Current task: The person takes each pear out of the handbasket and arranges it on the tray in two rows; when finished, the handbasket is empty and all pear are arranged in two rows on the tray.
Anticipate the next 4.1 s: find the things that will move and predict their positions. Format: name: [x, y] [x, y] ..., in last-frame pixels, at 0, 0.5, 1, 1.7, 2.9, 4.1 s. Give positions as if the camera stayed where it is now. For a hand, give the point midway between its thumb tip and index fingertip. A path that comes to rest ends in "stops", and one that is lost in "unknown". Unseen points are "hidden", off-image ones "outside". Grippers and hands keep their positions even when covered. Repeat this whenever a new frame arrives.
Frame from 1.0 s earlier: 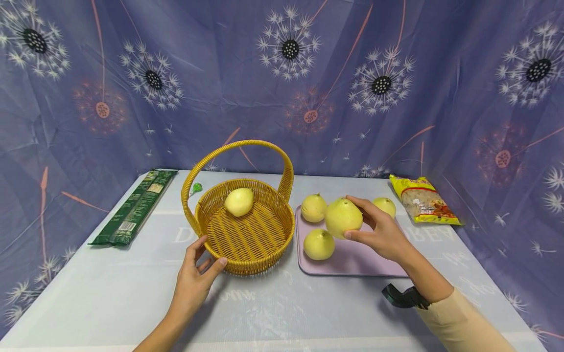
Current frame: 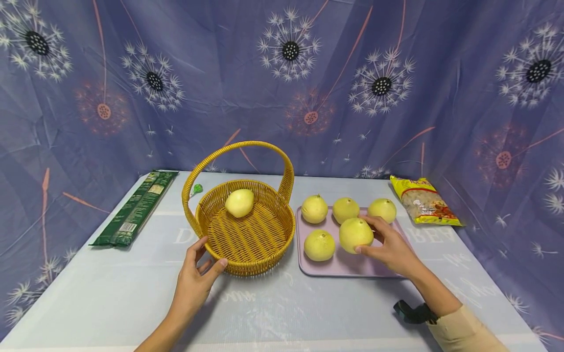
pale yellow pear: [355, 236] [358, 242] [359, 244] stops
right hand: [360, 234] [361, 239] [361, 243] [362, 245] [361, 237] [316, 214]

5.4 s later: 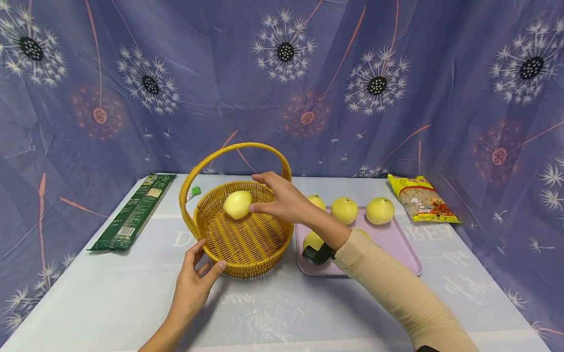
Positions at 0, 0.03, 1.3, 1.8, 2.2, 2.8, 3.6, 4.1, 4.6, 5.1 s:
pale yellow pear: [237, 204] [237, 204] [237, 204] [237, 204] [236, 205] [236, 205] [229, 208] [223, 216] [222, 217] [220, 225]
right hand: [249, 193] [247, 192] [227, 173] [229, 180] [235, 189] [239, 202] [230, 198] [222, 210] [216, 215] [213, 223]

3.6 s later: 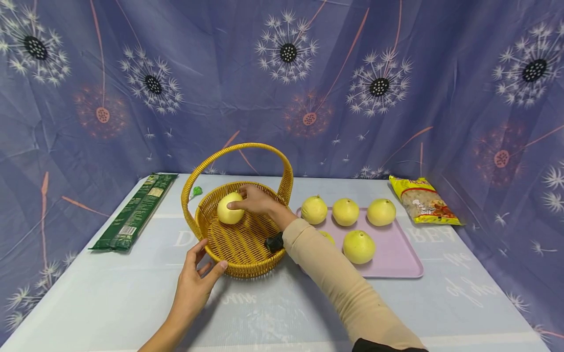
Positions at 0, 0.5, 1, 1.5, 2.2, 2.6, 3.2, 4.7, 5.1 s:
pale yellow pear: [231, 208] [225, 216] [224, 217] [222, 224] [218, 214] [219, 204] [221, 199] [274, 198] [292, 200]
right hand: [231, 198] [223, 210] [218, 215] [215, 223] [213, 211] [214, 200] [217, 196] [273, 193] [294, 197]

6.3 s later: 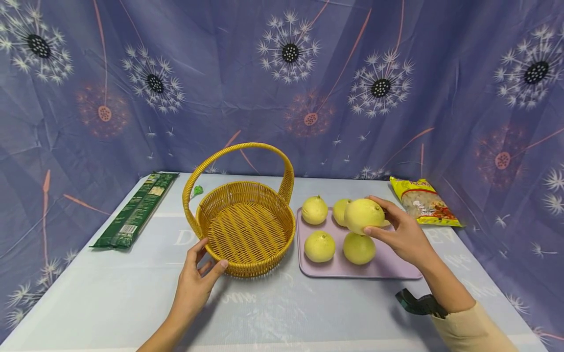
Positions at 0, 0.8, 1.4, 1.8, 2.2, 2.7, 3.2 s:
pale yellow pear: [364, 217] [392, 232] [395, 244] stops
right hand: [369, 213] [398, 229] [400, 240] [401, 241] [401, 243] [401, 241] [401, 236]

